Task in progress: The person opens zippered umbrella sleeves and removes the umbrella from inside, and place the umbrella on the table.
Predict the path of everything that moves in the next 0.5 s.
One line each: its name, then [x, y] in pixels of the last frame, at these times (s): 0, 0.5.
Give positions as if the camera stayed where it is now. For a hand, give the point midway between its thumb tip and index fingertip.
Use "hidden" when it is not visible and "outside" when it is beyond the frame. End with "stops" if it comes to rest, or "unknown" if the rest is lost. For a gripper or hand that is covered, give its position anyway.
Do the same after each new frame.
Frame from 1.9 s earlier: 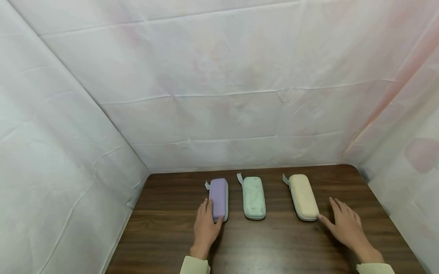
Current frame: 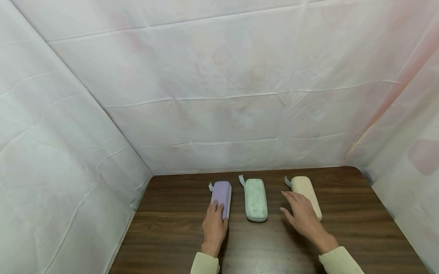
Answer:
right hand: [282, 202] [274, 199]

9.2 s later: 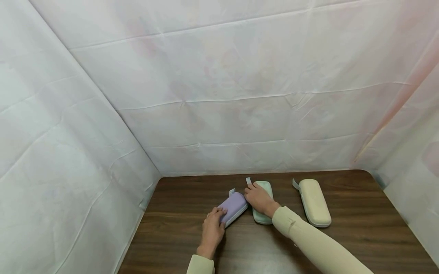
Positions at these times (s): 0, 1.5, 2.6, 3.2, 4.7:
right hand: [249, 199] [246, 203] [238, 207] [238, 208] [233, 213]

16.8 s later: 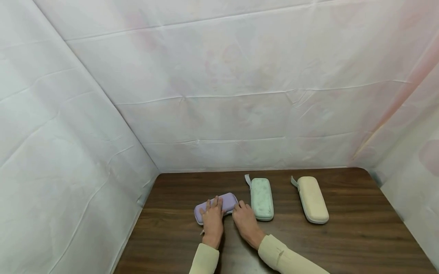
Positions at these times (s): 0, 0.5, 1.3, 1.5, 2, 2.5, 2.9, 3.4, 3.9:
right hand: [237, 215] [236, 216] [232, 217] [229, 218] [228, 219] [223, 220] [221, 222] [216, 223] [216, 225]

